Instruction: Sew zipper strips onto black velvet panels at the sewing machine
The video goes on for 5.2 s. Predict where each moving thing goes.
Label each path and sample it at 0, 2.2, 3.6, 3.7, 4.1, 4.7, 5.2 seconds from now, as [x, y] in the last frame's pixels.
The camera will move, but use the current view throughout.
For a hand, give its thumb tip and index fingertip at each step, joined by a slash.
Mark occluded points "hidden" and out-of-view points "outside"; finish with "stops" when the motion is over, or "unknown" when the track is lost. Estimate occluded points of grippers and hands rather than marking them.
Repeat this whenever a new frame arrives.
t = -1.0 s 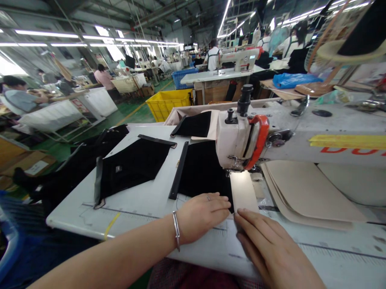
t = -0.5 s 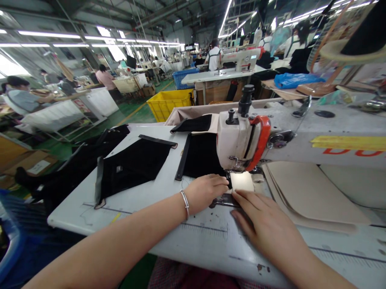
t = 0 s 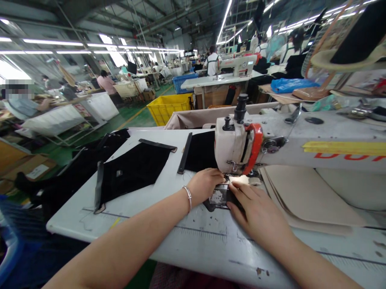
black velvet panel with zipper: [133, 170] [133, 170] [130, 162] [130, 162] [114, 137] [125, 205] [198, 250]
beige backing panel: [308, 195] [259, 260] [235, 227] [234, 227] [235, 238] [236, 247] [253, 261]
left hand: [221, 183]/[226, 183] [255, 283]/[255, 240] [146, 177]/[157, 167] [145, 170]/[152, 166] [120, 138]/[122, 109] [141, 137]/[152, 133] [222, 190]/[223, 188]
right hand: [231, 203]/[230, 186] outside/[299, 259] [240, 215]/[237, 199] [241, 216]/[238, 199] [239, 209]/[234, 199] [239, 207]/[229, 194] [239, 206]/[230, 191]

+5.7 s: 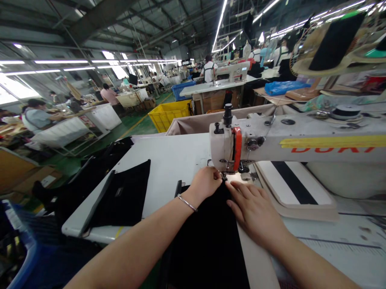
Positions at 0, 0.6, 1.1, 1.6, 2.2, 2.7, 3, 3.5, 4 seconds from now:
black velvet panel with zipper: [206, 239] [205, 239] [204, 236] [200, 219] [198, 198] [198, 179] [198, 170] [199, 157] [198, 154]
beige backing panel: [253, 253] [252, 254] [250, 249] [245, 216] [239, 200] [238, 192] [237, 187] [236, 180] [236, 177]
left hand: [219, 180]/[221, 181] [222, 195]/[226, 186] [221, 202]/[227, 191] [225, 286]/[235, 251] [221, 257]/[232, 251] [220, 224]/[229, 221] [220, 206]/[226, 205] [218, 184]/[224, 185] [219, 181]/[224, 182]
right hand: [231, 202]/[227, 184] [231, 203]/[227, 188] [236, 210]/[230, 196] [257, 265]/[237, 239] [249, 253]/[234, 231] [245, 238]/[232, 218] [239, 224]/[230, 208] [232, 202]/[228, 188] [232, 197]/[227, 183]

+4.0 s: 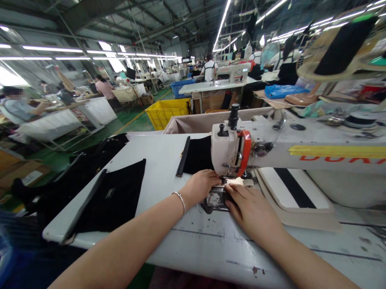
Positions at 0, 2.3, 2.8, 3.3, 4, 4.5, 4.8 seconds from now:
black velvet panel with zipper: [197, 156] [192, 136] stops
beige backing panel: [235, 181] [209, 132] stops
black velvet panel with zipper: [110, 199] [110, 199] [110, 199] [119, 199] [171, 209] [171, 236] [155, 231]
beige backing panel: [294, 189] [246, 255] [234, 246] [229, 236] [232, 247] [234, 250] [234, 253]
left hand: [217, 185]/[222, 186] [225, 224]/[231, 211] [224, 214]/[229, 198] [144, 165]/[145, 160] [192, 255]/[188, 253] [186, 176]/[181, 175] [168, 167]/[167, 162]

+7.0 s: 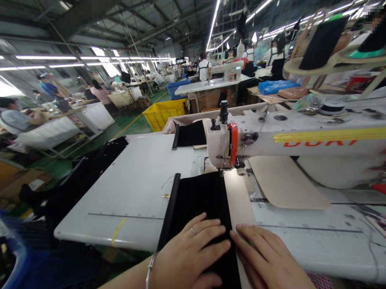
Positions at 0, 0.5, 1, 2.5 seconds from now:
black velvet panel with zipper: [198, 213] [198, 198] [198, 181] [195, 152]
beige backing panel: [241, 209] [239, 198] [236, 190] [232, 174]
left hand: [222, 281]/[231, 248] [227, 255]/[234, 237] [222, 225]/[229, 222] [215, 177]/[221, 178]
right hand: [256, 258]/[235, 235] [252, 247]/[235, 228] [244, 234]/[231, 216] [228, 192]/[224, 179]

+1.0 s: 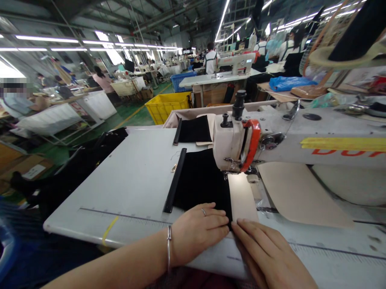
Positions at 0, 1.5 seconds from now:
black velvet panel with zipper: [200, 183] [197, 150]
beige backing panel: [242, 197] [237, 178]
left hand: [224, 237]/[232, 233] [218, 180]/[224, 181]
right hand: [250, 251]/[235, 227] [232, 197]/[228, 183]

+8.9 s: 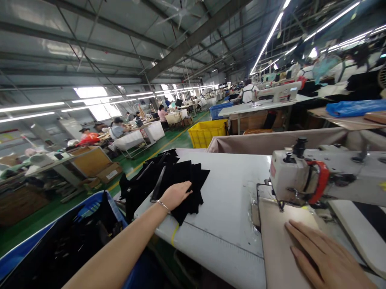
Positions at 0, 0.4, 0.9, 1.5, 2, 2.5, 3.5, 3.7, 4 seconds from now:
black velvet panel with zipper: [179, 193] [237, 243] [234, 254] [260, 266] [264, 265] [262, 264] [260, 242] [257, 234] [256, 225]
beige backing panel: [283, 249] [304, 282] [307, 288] outside outside outside [319, 258] [316, 250] [313, 240]
left hand: [190, 190]/[191, 181] [259, 246]/[257, 239] [236, 194]/[232, 191] [277, 215]/[275, 215] [276, 210]/[276, 209] [280, 227]/[286, 220] outside outside outside
right hand: [296, 253]/[286, 228] [294, 243]/[284, 223] [297, 243]/[284, 222] [299, 241]/[286, 222] [294, 240]/[286, 217] [295, 241]/[286, 220] outside outside outside/[307, 281]

